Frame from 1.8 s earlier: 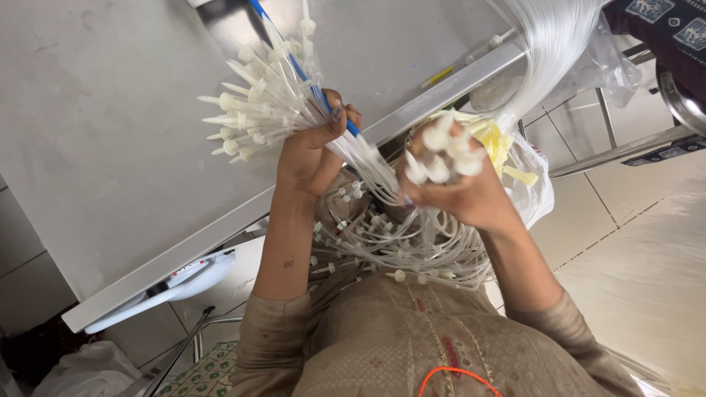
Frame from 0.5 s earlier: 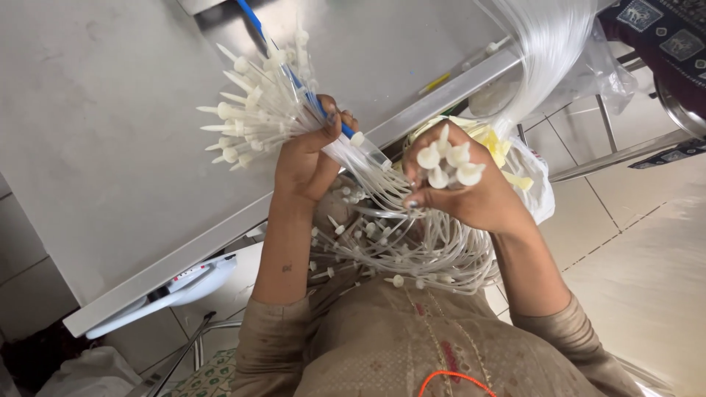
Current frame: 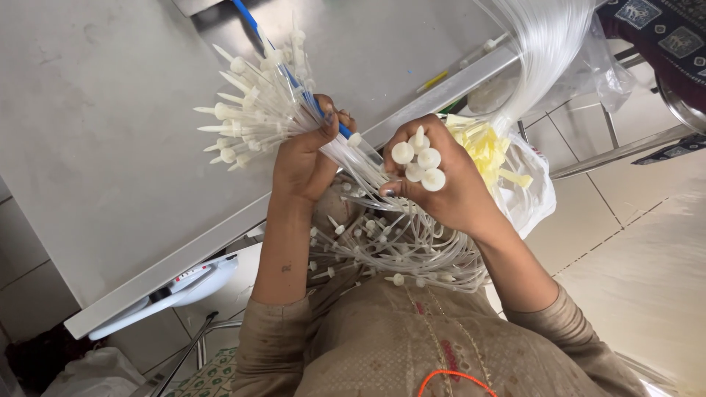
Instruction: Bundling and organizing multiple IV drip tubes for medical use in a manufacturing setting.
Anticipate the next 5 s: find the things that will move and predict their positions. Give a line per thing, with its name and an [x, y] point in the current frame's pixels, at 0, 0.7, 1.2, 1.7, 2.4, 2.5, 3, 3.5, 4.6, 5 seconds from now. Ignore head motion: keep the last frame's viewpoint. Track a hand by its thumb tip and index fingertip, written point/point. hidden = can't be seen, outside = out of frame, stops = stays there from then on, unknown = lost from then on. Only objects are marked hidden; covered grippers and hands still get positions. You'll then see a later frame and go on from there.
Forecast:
small bunch of IV drip tubes: [418, 163] [399, 163] [438, 153] [440, 155] [428, 177] [408, 170] [358, 117] [460, 179] [429, 181] [425, 180]
right hand: [378, 191]/[399, 151] [371, 184]/[368, 163] [403, 185]/[406, 149] [391, 183]/[414, 145] [398, 212]/[397, 184] [387, 194]/[382, 174] [335, 133]/[358, 111] [422, 211]/[415, 175] [398, 205]/[399, 197] [400, 197]/[398, 204]

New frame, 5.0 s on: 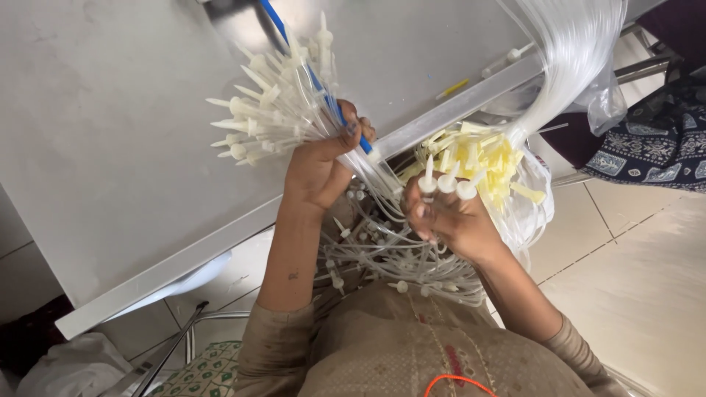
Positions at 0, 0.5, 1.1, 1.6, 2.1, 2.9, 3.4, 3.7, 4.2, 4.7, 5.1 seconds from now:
small bunch of IV drip tubes: [446, 190] [421, 175] [474, 212] [438, 176] [437, 181] [397, 139] [391, 125] [461, 178] [440, 167] [433, 170] [420, 187]
blue air hose: [311, 77] [316, 75] [309, 75] [309, 72] [308, 72] [308, 69] [301, 62] [307, 68] stops
right hand: [419, 205]/[417, 212] [402, 183]/[397, 180] [442, 232]/[437, 206] [408, 191]/[416, 173] [407, 199]/[417, 190] [380, 146]/[397, 134] [375, 137]/[393, 120] [436, 205]/[434, 183] [404, 192]/[412, 173] [405, 191]/[411, 183] [417, 192]/[412, 176]

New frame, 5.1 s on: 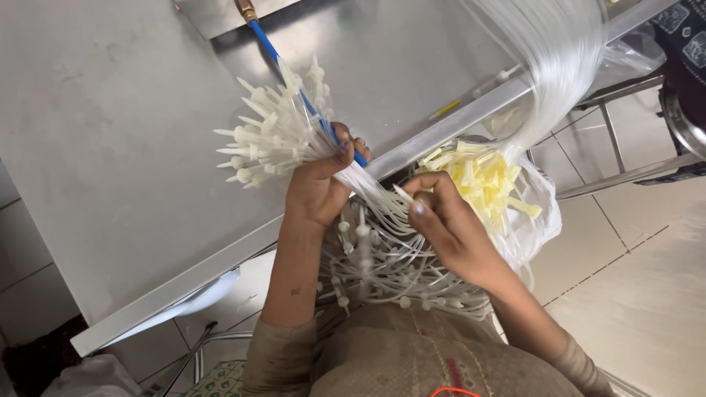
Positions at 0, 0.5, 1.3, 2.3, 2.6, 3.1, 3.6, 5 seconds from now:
large bundle of IV drip tubes: [287, 135] [288, 135] [289, 139] [409, 192] [422, 186] [444, 195] [460, 209] [443, 225]
small bunch of IV drip tubes: [415, 203] [376, 166] [387, 184] hidden hidden hidden hidden hidden
left hand: [351, 146]/[343, 139] [349, 142]/[342, 136] [352, 143]/[344, 139] [432, 243]/[448, 240] [429, 235]/[427, 215] [455, 214]/[459, 204] [469, 221]/[480, 221] [312, 159]/[298, 134]
right hand: [412, 208]/[407, 192] [363, 170]/[378, 136] [402, 212]/[406, 193] [463, 241]/[445, 154] [468, 216]/[464, 150] [472, 198]/[441, 171] [524, 203]/[499, 138] outside

